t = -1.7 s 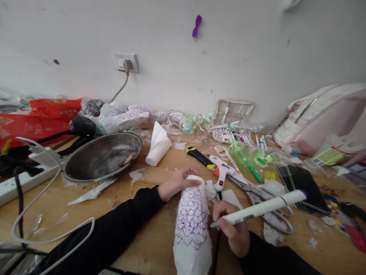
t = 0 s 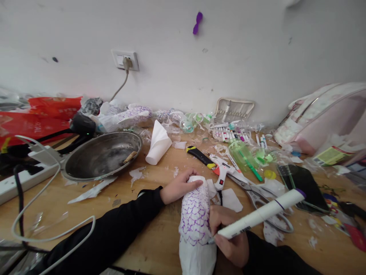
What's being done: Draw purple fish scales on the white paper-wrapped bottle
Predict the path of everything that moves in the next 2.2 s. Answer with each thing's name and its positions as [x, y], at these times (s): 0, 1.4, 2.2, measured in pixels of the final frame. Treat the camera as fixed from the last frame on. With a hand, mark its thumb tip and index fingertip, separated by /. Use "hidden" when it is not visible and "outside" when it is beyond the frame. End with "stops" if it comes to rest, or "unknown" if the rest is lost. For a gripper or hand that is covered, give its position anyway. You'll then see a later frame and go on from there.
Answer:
white marker with purple tip: [259, 215] [252, 267] [246, 272]
right hand: [212, 231]/[217, 241] [220, 266]/[209, 248] outside/[212, 262]

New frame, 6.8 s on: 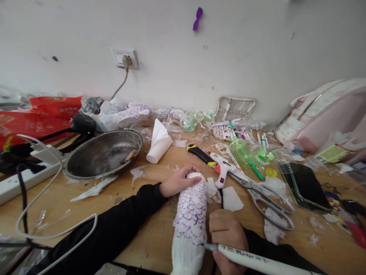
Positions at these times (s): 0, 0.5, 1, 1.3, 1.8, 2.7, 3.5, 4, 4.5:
white paper-wrapped bottle with purple scales: [190, 224] [190, 223] [197, 214] [197, 214] [197, 214] [194, 213] stops
white marker with purple tip: hidden hidden [259, 245] [251, 250] [249, 247] [242, 243] [240, 252] [246, 253] [246, 256]
left hand: [203, 178]/[199, 176] [203, 177]/[199, 174] [197, 165]/[193, 166] [196, 166]/[193, 167] [197, 166]/[193, 166] [194, 165]/[192, 163] [197, 167]/[193, 166] stops

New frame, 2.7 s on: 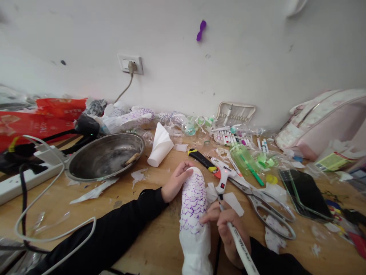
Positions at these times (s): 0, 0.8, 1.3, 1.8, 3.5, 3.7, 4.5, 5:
white marker with purple tip: [243, 251] [241, 260] [247, 261] [247, 264] hidden [254, 265] [254, 265] [259, 264]
left hand: [195, 170]/[193, 168] [198, 172]/[193, 170] [198, 171]/[193, 171] [197, 171]/[194, 171] [199, 172]/[193, 170] [200, 174]/[196, 171] stops
right hand: [221, 226]/[218, 230] [209, 234]/[212, 239] [212, 242]/[209, 246] [210, 240]/[211, 249] unknown

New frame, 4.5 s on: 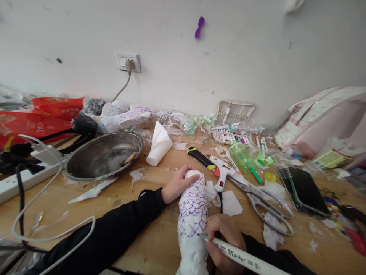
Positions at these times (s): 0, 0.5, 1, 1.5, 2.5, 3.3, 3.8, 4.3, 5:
white marker with purple tip: [252, 262] [257, 260] [269, 256] [272, 250] [262, 255] [268, 248] [268, 245] [268, 247] [268, 251]
right hand: [210, 236]/[212, 241] [214, 235]/[216, 242] [215, 229]/[218, 237] [215, 225]/[218, 233] [210, 232]/[208, 236] [211, 226]/[212, 236] [213, 221]/[213, 230] unknown

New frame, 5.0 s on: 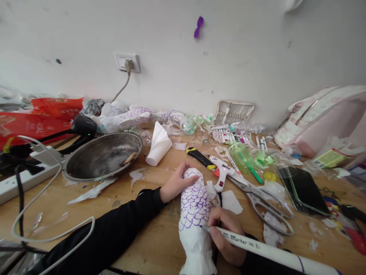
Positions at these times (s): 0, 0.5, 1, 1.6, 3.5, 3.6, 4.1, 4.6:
white paper-wrapped bottle with purple scales: [195, 218] [195, 218] [195, 219] [195, 219] [190, 213] stops
white marker with purple tip: [268, 251] [271, 247] [274, 243] [273, 241] [222, 227] stops
black smartphone in greenish case: [305, 189] [305, 189] [305, 189] [305, 189] [304, 187] [301, 185] [291, 178] hidden
right hand: [213, 224]/[213, 231] [214, 223]/[215, 233] [216, 221]/[217, 232] [217, 217]/[217, 229] [298, 189]/[313, 190] [295, 187]/[311, 188] [286, 183]/[295, 176] unknown

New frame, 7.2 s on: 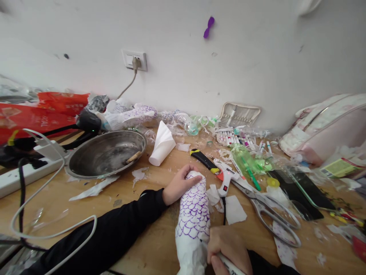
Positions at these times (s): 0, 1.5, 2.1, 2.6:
white marker with purple tip: [230, 266] [253, 265] [236, 267] [239, 262]
right hand: [212, 252]/[211, 263] [231, 239]/[221, 253] [218, 253]/[223, 262] [225, 252]/[224, 258]

